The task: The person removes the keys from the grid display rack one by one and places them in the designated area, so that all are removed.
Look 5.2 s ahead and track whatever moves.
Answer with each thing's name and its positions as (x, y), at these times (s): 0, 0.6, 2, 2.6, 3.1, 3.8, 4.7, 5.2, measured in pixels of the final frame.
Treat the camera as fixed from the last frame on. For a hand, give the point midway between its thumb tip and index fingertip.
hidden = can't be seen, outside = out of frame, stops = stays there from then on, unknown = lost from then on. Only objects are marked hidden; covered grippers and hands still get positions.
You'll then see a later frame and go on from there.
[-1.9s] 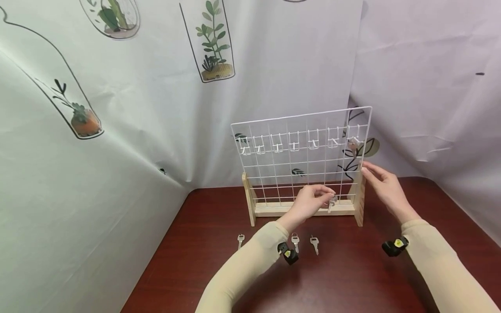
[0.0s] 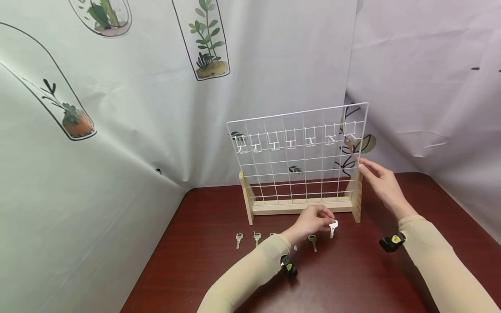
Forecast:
silver key: (333, 228) (333, 233) (331, 238) stops
left hand: (334, 223) (333, 231) (330, 235) (330, 236) (329, 236) (328, 236) (329, 236) (328, 231)

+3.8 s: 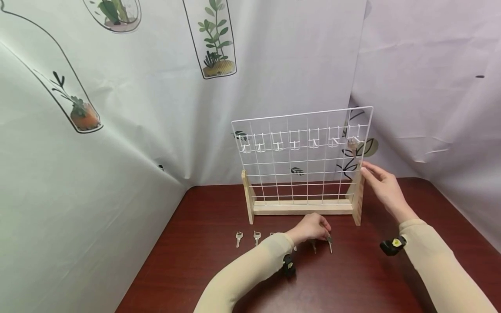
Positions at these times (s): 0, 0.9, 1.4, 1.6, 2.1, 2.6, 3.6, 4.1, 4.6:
left hand: (329, 238) (329, 238) (328, 233) (327, 230) (329, 222) (331, 209) (340, 187) (347, 177) (351, 166)

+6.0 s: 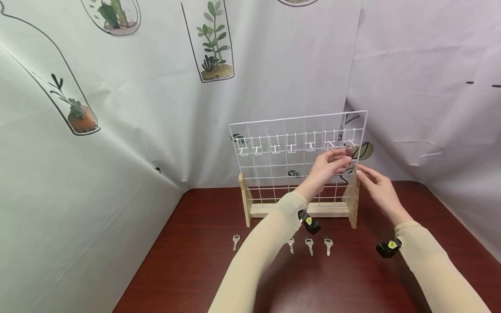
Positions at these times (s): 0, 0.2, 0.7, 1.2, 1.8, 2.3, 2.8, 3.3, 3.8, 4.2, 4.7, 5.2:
silver key: (349, 153) (350, 153) (352, 156) (355, 159) (357, 160) (359, 162) (361, 181) (356, 201) (354, 217) (354, 228) (354, 238) (354, 244)
left hand: (350, 155) (350, 154) (355, 151) (357, 152) (359, 151) (362, 153) (361, 177) (354, 197) (353, 215) (353, 226) (352, 239) (353, 245)

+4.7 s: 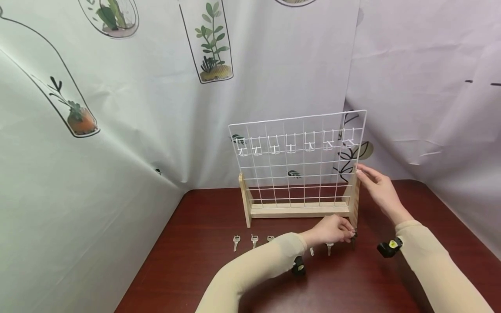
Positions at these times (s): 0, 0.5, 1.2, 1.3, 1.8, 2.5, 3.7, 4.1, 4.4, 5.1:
silver key: (354, 237) (354, 243) (354, 245) (354, 245) (354, 246) (351, 248) stops
left hand: (353, 238) (353, 244) (352, 243) (351, 244) (352, 245) (349, 244) (349, 250) (347, 249) (346, 249) (347, 239)

